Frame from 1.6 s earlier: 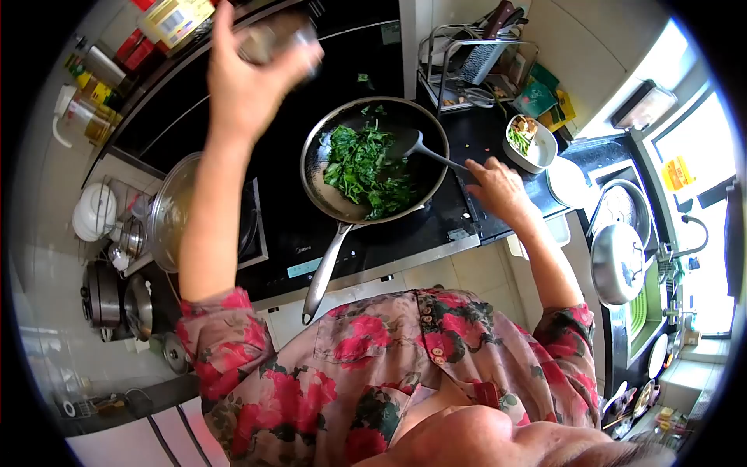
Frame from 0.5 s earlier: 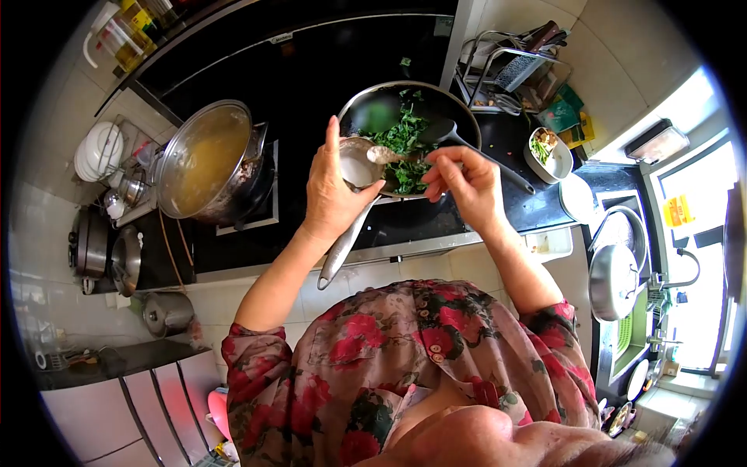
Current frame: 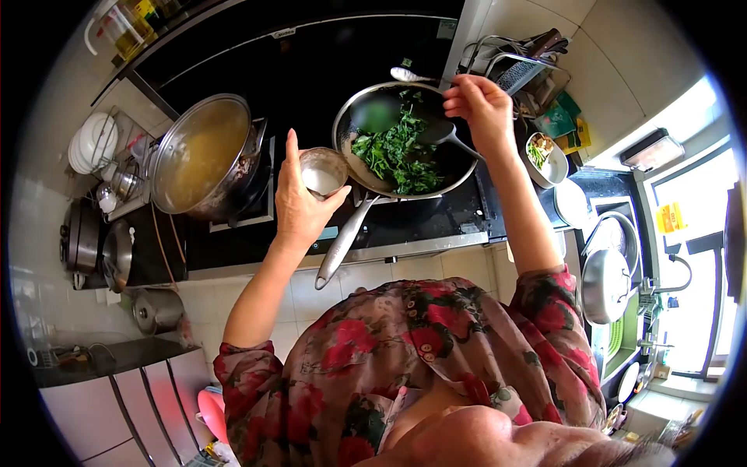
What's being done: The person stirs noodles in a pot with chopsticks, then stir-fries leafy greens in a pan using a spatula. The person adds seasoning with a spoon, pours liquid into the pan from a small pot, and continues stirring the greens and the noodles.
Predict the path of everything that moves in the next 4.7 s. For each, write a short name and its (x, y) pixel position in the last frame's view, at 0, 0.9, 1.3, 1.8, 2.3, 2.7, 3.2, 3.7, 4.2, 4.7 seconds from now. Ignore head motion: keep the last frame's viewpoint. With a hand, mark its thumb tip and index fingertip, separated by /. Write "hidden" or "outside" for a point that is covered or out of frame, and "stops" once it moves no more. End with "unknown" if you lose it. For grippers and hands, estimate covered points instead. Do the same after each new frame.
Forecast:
grey spatula: (458, 141) (475, 148) (469, 147) (428, 144) (442, 135) (415, 140) (419, 103) (411, 167) (474, 123) (425, 135)
left hand: (347, 187)/(293, 130) outside outside (338, 212)/(349, 219) (344, 230)/(360, 233) stops
right hand: (466, 80)/(455, 79) (503, 165)/(510, 142) (496, 174)/(490, 159) (463, 162)/(462, 161) (471, 141)/(469, 148) (464, 168)/(458, 155) (444, 111)/(445, 112) (469, 179)/(468, 180) (506, 130)/(511, 133) (454, 151)/(463, 152)

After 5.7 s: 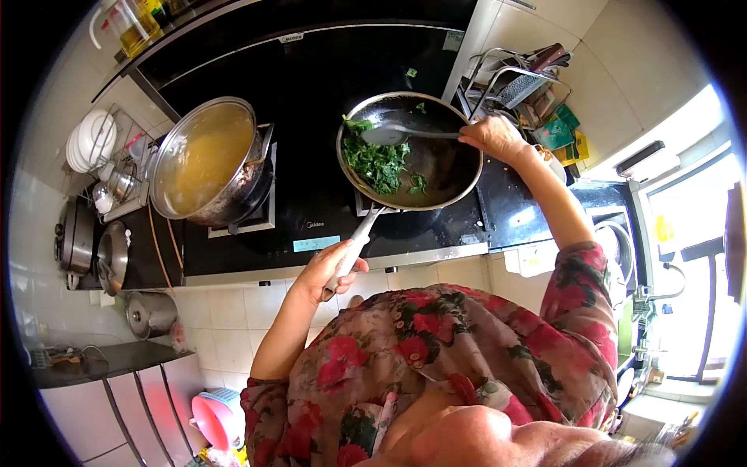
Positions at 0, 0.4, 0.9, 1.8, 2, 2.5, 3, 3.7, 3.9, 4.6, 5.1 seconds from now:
grey spatula: (425, 134) (436, 113) (403, 135) (446, 141) (437, 134) (419, 117) (417, 144) (414, 154) (447, 152) (414, 141) (468, 168)
right hand: (463, 141)/(471, 135) (469, 125)/(475, 119) (435, 134)/(442, 123) (470, 143)/(477, 155) (465, 146)/(476, 148) (447, 123)/(450, 125) (453, 176)/(450, 169) (447, 180)/(445, 177) (478, 174)/(478, 173) (441, 167)/(441, 168) (518, 179)/(516, 180)

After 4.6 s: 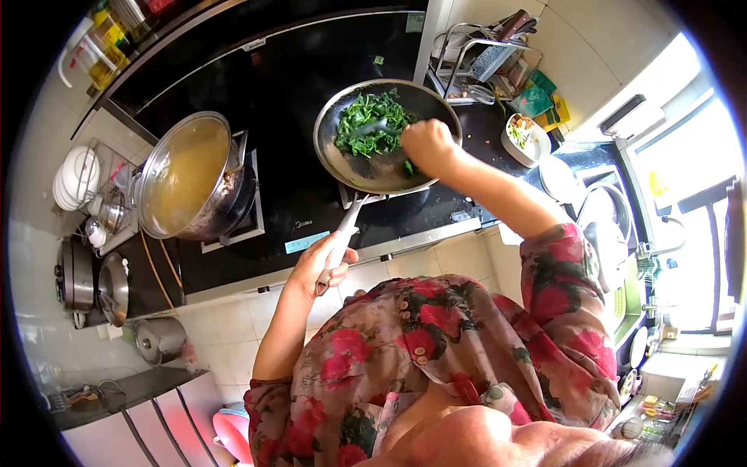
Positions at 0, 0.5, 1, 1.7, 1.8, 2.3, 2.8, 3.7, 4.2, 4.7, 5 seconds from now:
grey spatula: (388, 125) (443, 142) (444, 118) (379, 119) (373, 128) (392, 152) (419, 122) (420, 161) (429, 119) (403, 155) (390, 132)
right hand: (419, 147)/(418, 148) (496, 146)/(495, 147) (470, 134)/(473, 135) (407, 125)/(407, 124) (411, 138)/(414, 136) (437, 174)/(433, 170) (446, 134)/(448, 140) (468, 159)/(469, 158) (460, 137)/(464, 137) (450, 164)/(443, 153) (427, 144)/(429, 144)

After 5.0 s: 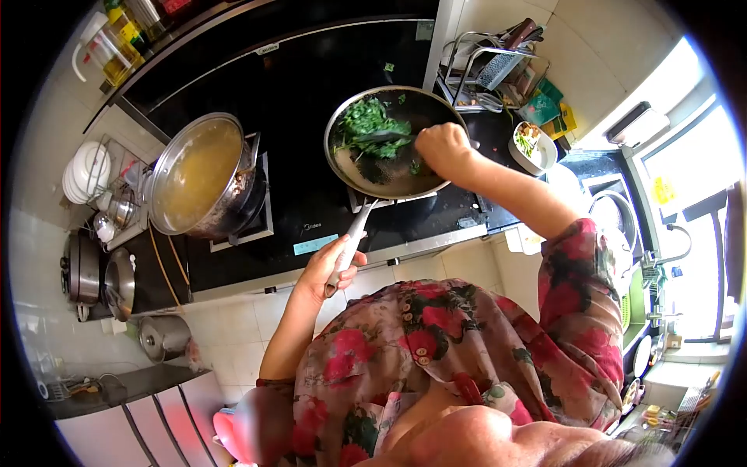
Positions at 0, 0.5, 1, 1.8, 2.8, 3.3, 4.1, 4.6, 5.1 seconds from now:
grey spatula: (399, 138) (400, 155) (407, 155) (406, 136) (414, 128) (388, 142) (438, 180) stops
left hand: (345, 237)/(363, 235) (345, 235)/(363, 234) (346, 235)/(363, 234) (347, 238)/(363, 238) (348, 237)/(364, 239) (349, 236)/(362, 241) (353, 233)/(362, 229) (430, 178)/(421, 164) (510, 185)/(501, 178)
right hand: (434, 150)/(436, 150) (432, 169)/(434, 169) (438, 165)/(435, 158) (437, 157)/(437, 158) (439, 145)/(440, 148) (419, 154)/(420, 158) (508, 193)/(507, 185) (570, 155)/(567, 158) (554, 132)/(557, 138)

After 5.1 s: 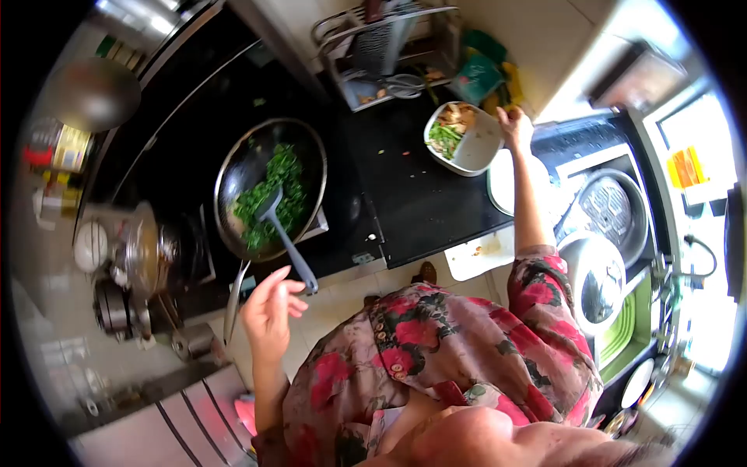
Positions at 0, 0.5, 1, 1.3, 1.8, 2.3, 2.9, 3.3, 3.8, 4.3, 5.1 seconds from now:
grey spatula: (286, 239) (286, 239) (284, 238) (248, 260) (223, 282) (225, 284) (270, 256) (291, 246) (292, 248) (280, 233) (259, 251)
yellow and green seasoning bag: (509, 91) (526, 81) (347, 127) (264, 167) (233, 180) (239, 172) (320, 97) (537, 106) (501, 108) stops
left hand: (282, 286)/(286, 269) (286, 294)/(292, 288) (290, 259)/(316, 255) (250, 284)/(260, 293) (224, 312)/(235, 322) (226, 312)/(236, 322) (269, 281)/(280, 292) (292, 268)/(317, 280) (292, 286)/(316, 284) (214, 307)/(221, 301) (224, 315)/(235, 316)
right hand: (498, 108)/(509, 114) (530, 92)/(530, 93) (369, 115)/(369, 116) (275, 157)/(285, 154) (236, 176)/(250, 171) (241, 164)/(255, 160) (363, 67)/(368, 63) (546, 114)/(545, 113) (516, 115)/(528, 106) (307, 274)/(285, 253) (264, 258)/(268, 255)

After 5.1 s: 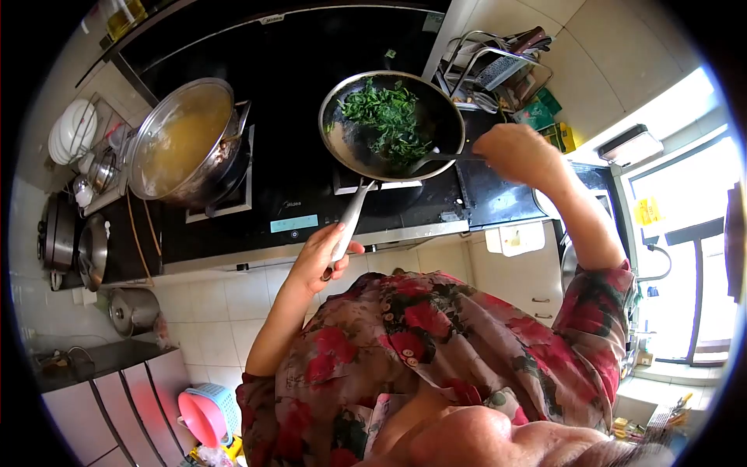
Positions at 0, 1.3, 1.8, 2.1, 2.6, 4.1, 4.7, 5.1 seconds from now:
grey spatula: (446, 156) (402, 130) (459, 126) (420, 123) (414, 127) (462, 191) hidden hidden
frying pan with steel handle: (392, 126) (389, 126) (392, 126) (391, 126) (391, 126) (418, 139) stops
left hand: (341, 225)/(350, 232) (344, 226)/(354, 234) (345, 227)/(353, 233) (344, 226)/(352, 233) (342, 226)/(351, 233) (464, 275)/(467, 282) (601, 316)/(595, 319) (600, 316)/(594, 318)
right hand: (488, 156)/(486, 156) (430, 137)/(429, 135) (497, 135)/(500, 137) (443, 130)/(445, 143) (435, 135)/(440, 131) (577, 299)/(579, 296) (630, 373)/(623, 371) (632, 369)/(628, 369)

